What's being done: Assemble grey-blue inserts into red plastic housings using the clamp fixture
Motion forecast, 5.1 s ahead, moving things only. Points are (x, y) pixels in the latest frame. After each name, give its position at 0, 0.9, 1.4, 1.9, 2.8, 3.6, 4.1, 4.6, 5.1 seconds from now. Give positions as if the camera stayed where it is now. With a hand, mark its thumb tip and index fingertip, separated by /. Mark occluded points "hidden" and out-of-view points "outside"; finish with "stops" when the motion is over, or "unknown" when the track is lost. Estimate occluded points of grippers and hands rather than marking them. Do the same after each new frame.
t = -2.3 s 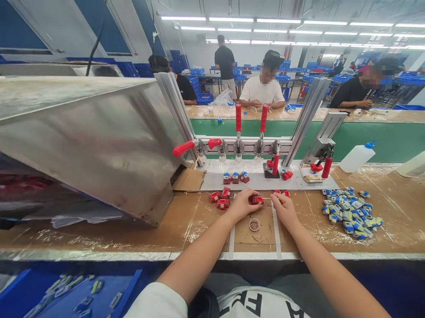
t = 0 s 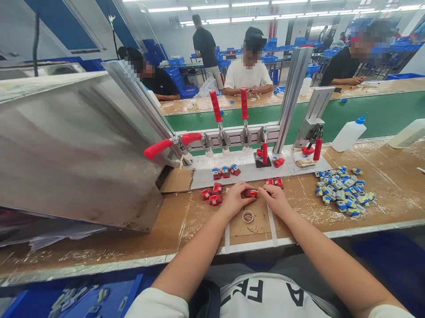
red plastic housing: (250, 193) (250, 193) (248, 190) (246, 185) (281, 205) (313, 229) (315, 235) (317, 243) (319, 255)
grey-blue insert: hidden hidden hidden hidden (318, 196) (327, 226) (336, 230) (327, 239) (327, 246)
thin applicator stick: (257, 190) (257, 191) (252, 212) stops
left hand: (255, 199)/(255, 191) (255, 198)/(256, 191) (253, 196)/(253, 186) (251, 191)/(249, 181) (289, 217)/(283, 203) (327, 247)/(321, 228) (326, 258)/(322, 232) (331, 262)/(323, 246) (334, 266)/(322, 260)
right hand: (259, 189)/(270, 197) (260, 192)/(271, 198) (255, 205)/(268, 212) (302, 183)/(306, 188) (315, 206)/(312, 190) (340, 241)/(312, 219) (355, 247)/(322, 220) (342, 256)/(317, 230) (335, 262)/(317, 238)

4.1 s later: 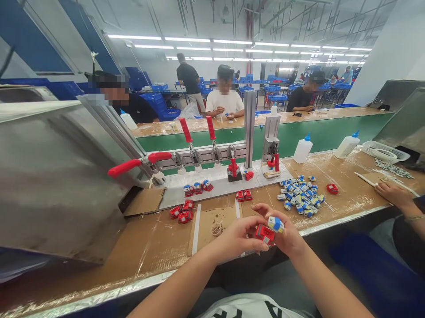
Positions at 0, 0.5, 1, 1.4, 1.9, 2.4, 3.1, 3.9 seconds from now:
red plastic housing: (264, 234) (263, 240) (266, 251) (270, 240) (275, 189) (271, 173) (267, 163) (269, 162)
grey-blue insert: (276, 224) (270, 234) (273, 242) (273, 226) hidden hidden hidden hidden
red toggle clamp handle: (277, 163) (277, 163) (277, 163) (277, 163) (277, 163) (277, 163) (283, 142) (280, 155)
left hand: (270, 252)/(272, 232) (270, 252)/(270, 243) (272, 255)/(271, 256) (277, 234)/(274, 239) (276, 198)/(276, 185) (274, 178)/(271, 172) (270, 168)/(267, 162) (273, 166)/(269, 160)
right hand: (286, 235)/(267, 219) (280, 246)/(265, 228) (280, 255)/(266, 237) (274, 249)/(264, 221) (274, 186)/(272, 196) (279, 164)/(281, 176) (287, 135)/(280, 140) (281, 160)/(275, 160)

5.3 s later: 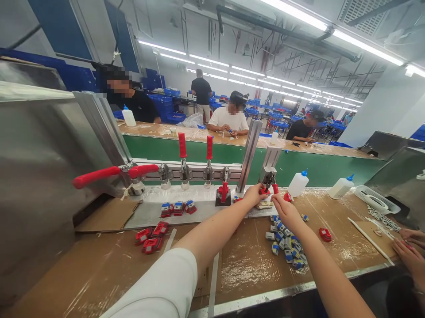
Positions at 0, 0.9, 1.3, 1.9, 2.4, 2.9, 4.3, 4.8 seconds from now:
red plastic housing: (226, 228) (226, 228) (226, 228) (226, 228) (226, 228) hidden (200, 241) (199, 241)
thin applicator stick: (189, 271) (189, 271) (189, 271) (189, 271) (189, 271) (189, 271) (208, 234) (206, 236)
assembled red housing with insert: (288, 197) (288, 199) (300, 200) (179, 206) (188, 200) stops
assembled red housing with insert: (238, 201) (238, 201) (238, 201) (238, 201) (240, 205) (194, 204) stops
left hand: (267, 197)/(265, 190) (218, 210)/(225, 198) (139, 235)/(147, 218) (174, 216)/(180, 203) (183, 214)/(182, 201) (179, 209)/(179, 198) (197, 252)/(204, 236) (196, 251)/(203, 236)
right hand: (274, 200)/(270, 202) (285, 200)/(285, 197) (289, 200)/(292, 191) (187, 215)/(182, 201) (237, 208)/(241, 207) (190, 211)/(192, 202) (213, 231)/(217, 245) (210, 232)/(216, 245)

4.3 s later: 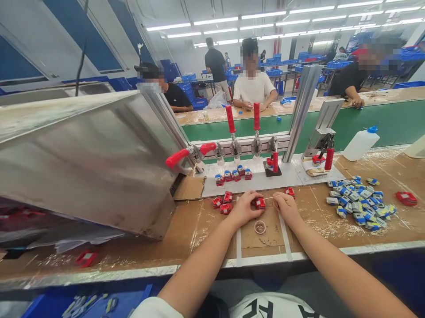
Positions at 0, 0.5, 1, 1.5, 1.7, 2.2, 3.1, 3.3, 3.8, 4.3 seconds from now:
red plastic housing: (259, 203) (258, 204) (257, 202) (257, 201) (257, 202) (257, 202) (256, 202) (256, 198) (257, 191) (258, 198)
grey-blue insert: hidden hidden hidden hidden hidden hidden hidden hidden (333, 184) (273, 195)
thin applicator stick: (269, 197) (267, 199) (267, 202) (267, 207) (263, 224) (265, 201) (267, 203) (260, 225) stops
left hand: (262, 211)/(265, 199) (261, 210)/(263, 199) (258, 209)/(263, 197) (260, 209)/(264, 198) (261, 209)/(263, 198) (262, 209)/(263, 198) (261, 209)/(263, 198) (260, 205)/(260, 192) (260, 199)/(254, 181) (260, 205)/(256, 193)
right hand: (274, 195)/(280, 206) (271, 195)/(278, 206) (269, 202)/(278, 209) (271, 203)/(281, 211) (266, 223)/(277, 225) (269, 198)/(277, 210) (273, 200)/(283, 210) (258, 222)/(272, 230) (335, 202)/(331, 200) (271, 201)/(268, 192)

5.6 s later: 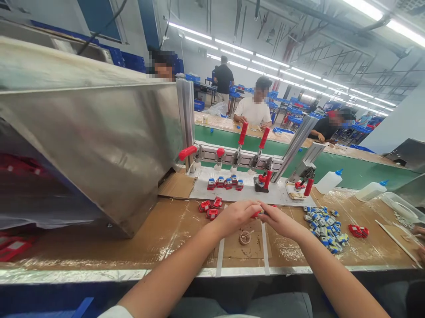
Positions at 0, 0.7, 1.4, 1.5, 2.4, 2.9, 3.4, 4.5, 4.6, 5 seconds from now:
red plastic housing: (256, 214) (258, 186) (269, 185) (268, 183) (264, 178) stops
red plastic housing: (275, 210) (275, 210) (275, 210) (275, 210) (275, 210) (275, 210) (275, 210) (253, 213) (252, 212) (251, 209)
red toggle clamp handle: (268, 179) (268, 179) (278, 171) (280, 167) (281, 166) (273, 176) (268, 179) stops
left hand: (255, 217)/(263, 211) (256, 195)/(258, 184) (265, 195)/(270, 185) (264, 193)/(267, 181) (261, 183)/(263, 174) (261, 183)/(263, 173) (259, 202)/(259, 200) (255, 221)/(259, 210) stops

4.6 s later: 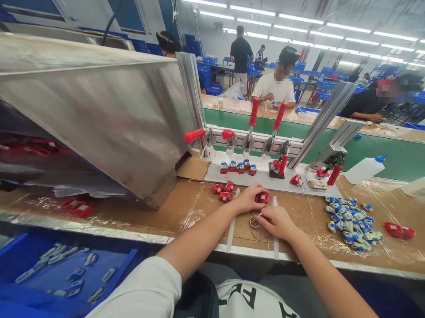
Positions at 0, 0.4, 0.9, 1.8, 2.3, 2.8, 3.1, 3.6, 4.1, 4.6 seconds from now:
thin applicator stick: (258, 217) (259, 219) (273, 194) (272, 193) (272, 193) (257, 219) (275, 191) (271, 194) (272, 198) (272, 198)
right hand: (257, 216)/(267, 223) (259, 212)/(271, 221) (279, 191)/(284, 204) (273, 195)/(277, 206) (275, 198)/(280, 209) (259, 217)/(269, 226) (279, 192)/(284, 206) (275, 191)/(278, 204) (274, 194)/(281, 206) (275, 193)/(281, 205)

